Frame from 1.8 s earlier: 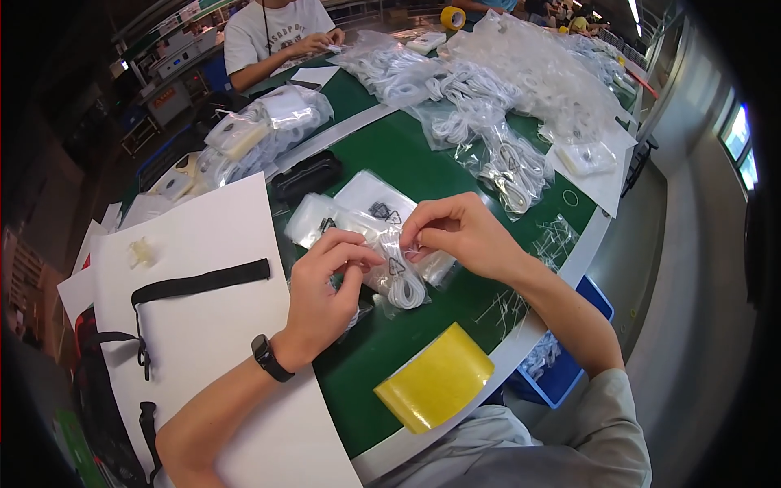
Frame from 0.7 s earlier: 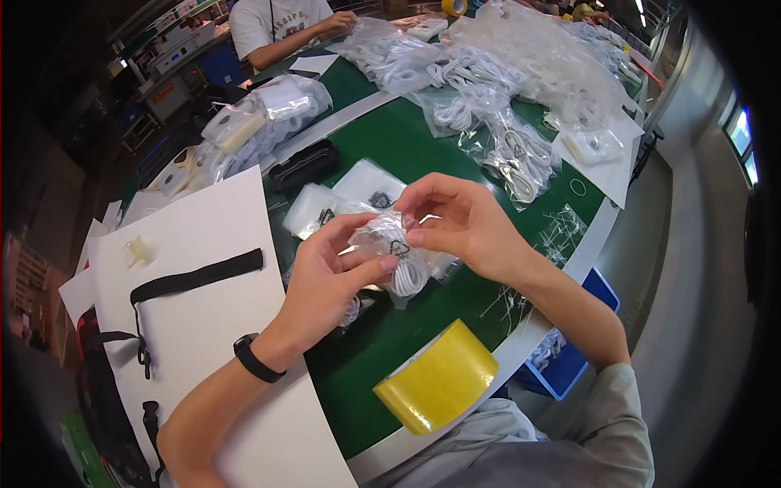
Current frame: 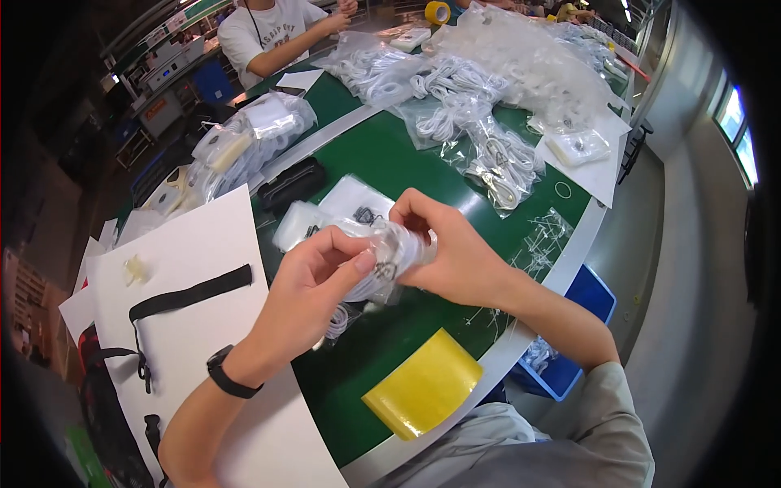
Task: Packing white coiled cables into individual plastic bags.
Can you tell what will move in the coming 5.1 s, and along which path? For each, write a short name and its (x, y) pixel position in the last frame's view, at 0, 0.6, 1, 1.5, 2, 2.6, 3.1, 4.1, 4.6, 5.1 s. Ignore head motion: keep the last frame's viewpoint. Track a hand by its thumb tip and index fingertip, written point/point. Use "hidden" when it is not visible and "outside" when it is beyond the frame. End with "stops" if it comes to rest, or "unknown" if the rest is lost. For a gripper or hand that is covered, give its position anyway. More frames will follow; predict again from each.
white coiled cable in clear bag: (381, 260) (295, 261) (294, 291) (309, 311) (319, 326) stops
white coiled cable in clear bag: hidden (481, 171) (454, 167) (455, 172) (399, 194) (361, 283) (350, 286) (354, 277) (362, 284) (370, 274)
left hand: (373, 258)/(373, 256) (281, 275)/(279, 253) (299, 275)/(287, 271) (329, 289)/(310, 286) (356, 269)/(344, 228) (344, 229)/(368, 219) (332, 230)/(353, 220) (341, 235)/(374, 216) (346, 240)/(375, 221) (348, 232)/(358, 222)
right hand: (390, 272)/(400, 234) (480, 187)/(490, 170) (445, 182)/(456, 158) (443, 183)/(454, 158) (394, 230)/(400, 190) (346, 211)/(353, 199) (354, 223)/(330, 211) (535, 265)/(533, 248) (507, 330)/(495, 307) (388, 229)/(387, 226)

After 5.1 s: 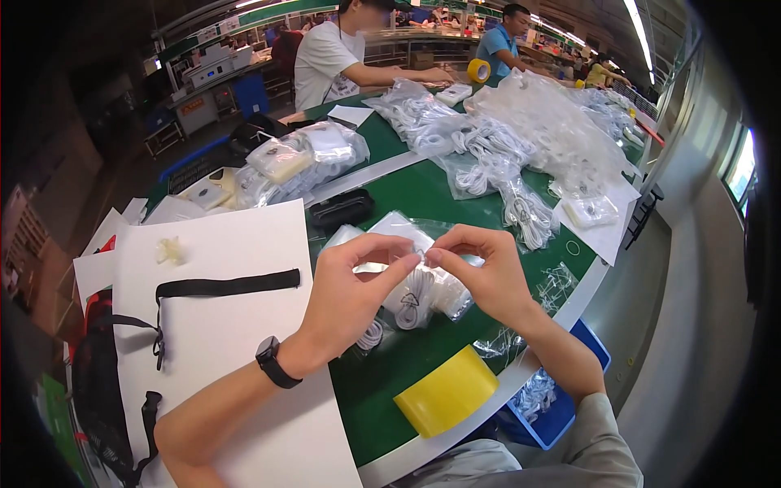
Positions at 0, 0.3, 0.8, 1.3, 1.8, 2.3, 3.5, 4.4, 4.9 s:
white coiled cable in clear bag: (412, 293) (412, 297) (411, 301) (415, 295) (418, 292) (421, 292) (407, 300) (408, 262) (413, 255)
left hand: (403, 254)/(409, 248) (412, 279)/(413, 266) (403, 277)/(405, 268) (392, 268)/(398, 264) (417, 289)/(420, 264) (431, 302)/(427, 293) (432, 304)/(434, 280) (397, 258)/(417, 253) (414, 275)/(420, 262)
right hand: (433, 258)/(430, 256) (433, 256)/(431, 255) (421, 275)/(415, 270) (432, 264)/(426, 264) (433, 270)/(428, 267) (417, 267)/(395, 264) (424, 286)/(407, 260) (430, 266)/(433, 263) (441, 254)/(438, 264)

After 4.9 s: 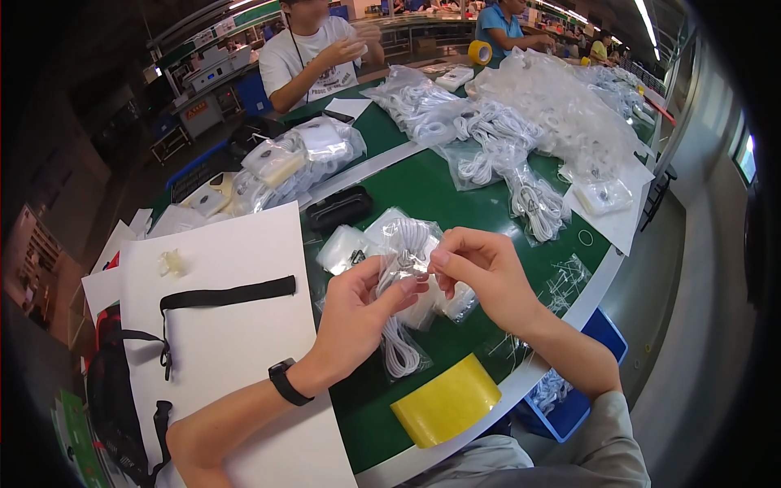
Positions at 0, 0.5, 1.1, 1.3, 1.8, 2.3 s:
white coiled cable in clear bag: (409, 259) (408, 263) (408, 276) (413, 274) (426, 267) (436, 284)
left hand: (411, 279)/(419, 264) (416, 280)/(418, 266) (407, 273)/(424, 278) (400, 267)/(420, 278) (385, 252)/(406, 249) (411, 274)/(414, 283)
right hand: (437, 257)/(436, 268) (427, 267)/(427, 284) (416, 274)/(433, 277) (425, 268)/(430, 265) (437, 245)/(429, 249) (449, 262)/(416, 250)

